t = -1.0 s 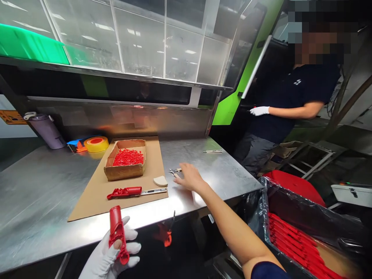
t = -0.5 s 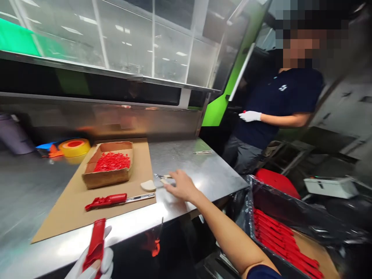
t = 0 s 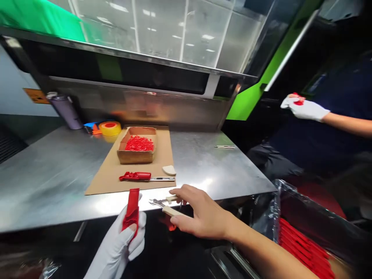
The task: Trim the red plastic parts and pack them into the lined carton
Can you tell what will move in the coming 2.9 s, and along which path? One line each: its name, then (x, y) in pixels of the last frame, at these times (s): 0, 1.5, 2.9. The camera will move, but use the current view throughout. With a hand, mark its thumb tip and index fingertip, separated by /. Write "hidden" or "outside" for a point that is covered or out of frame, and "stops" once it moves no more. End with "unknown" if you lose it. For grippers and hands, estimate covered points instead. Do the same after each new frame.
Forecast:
beige-handled cutting pliers: (167, 205) (143, 228) (143, 224)
right hand: (173, 222)/(169, 198) (154, 234)/(155, 234) (152, 229)/(154, 227)

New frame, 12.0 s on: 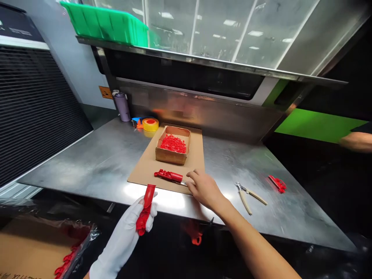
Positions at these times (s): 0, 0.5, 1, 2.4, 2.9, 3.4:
red plastic part: (146, 209) (150, 162) (146, 169) stops
red plastic part: (169, 176) (175, 181) (167, 203) (152, 225) (147, 224) (152, 218)
beige-handled cutting pliers: (247, 195) (247, 195) (247, 195) hidden (171, 246) (163, 242)
left hand: (147, 198)/(155, 207) (152, 163)/(151, 166) (160, 181)/(168, 186) (157, 233)/(159, 221) (152, 231)/(155, 223) (153, 227)/(154, 215)
right hand: (190, 182)/(188, 179) (183, 184)/(180, 179) (182, 194)/(177, 192) unknown

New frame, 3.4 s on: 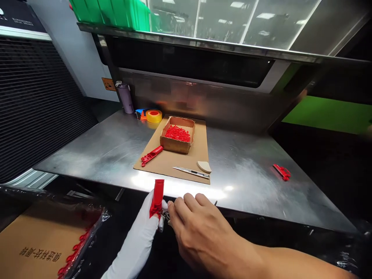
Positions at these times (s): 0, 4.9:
beige-handled cutting pliers: (168, 217) (243, 167)
right hand: (177, 227)/(176, 218) (237, 173)/(242, 160)

